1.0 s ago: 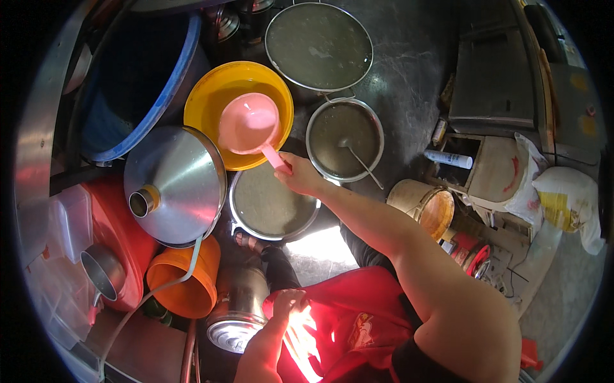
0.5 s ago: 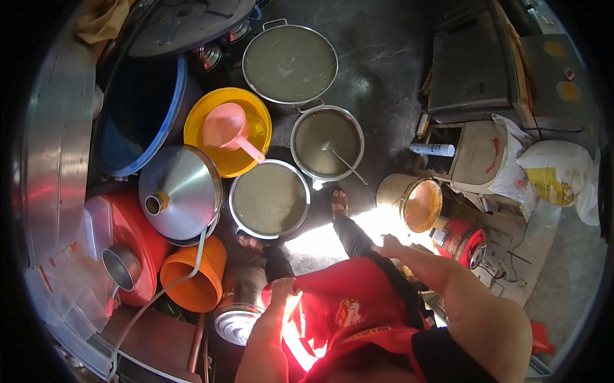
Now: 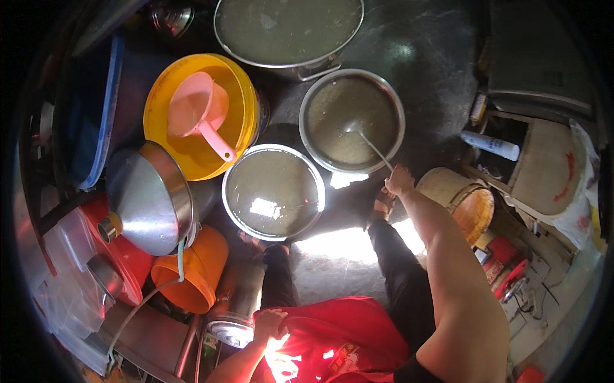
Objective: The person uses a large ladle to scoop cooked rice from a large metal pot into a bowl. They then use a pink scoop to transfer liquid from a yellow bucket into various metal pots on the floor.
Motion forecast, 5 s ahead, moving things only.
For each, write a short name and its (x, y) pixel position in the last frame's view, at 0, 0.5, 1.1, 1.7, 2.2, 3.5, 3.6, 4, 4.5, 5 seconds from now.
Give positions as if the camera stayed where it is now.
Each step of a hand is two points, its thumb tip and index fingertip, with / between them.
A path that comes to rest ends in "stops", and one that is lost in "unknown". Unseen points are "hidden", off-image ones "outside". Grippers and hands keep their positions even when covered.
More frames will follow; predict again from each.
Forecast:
long-handled metal ladle: (368, 143) (371, 142) (391, 99) outside (292, 2) (291, 39) (289, 37) (284, 26) (296, 20) (315, 25)
left hand: (285, 326)/(284, 315) (292, 321)/(289, 311) (296, 312)/(297, 307) (298, 314)/(297, 311) (303, 314)/(296, 305) (298, 316)/(295, 306) stops
right hand: (387, 182)/(398, 171) (392, 179)/(396, 181) (416, 177)/(411, 171) (344, 15)/(334, 7) (322, 20)/(323, 20) (316, 54)/(313, 52) (317, 55)/(312, 52) (315, 52)/(310, 47) (329, 56)/(325, 48) (357, 79)/(350, 68)

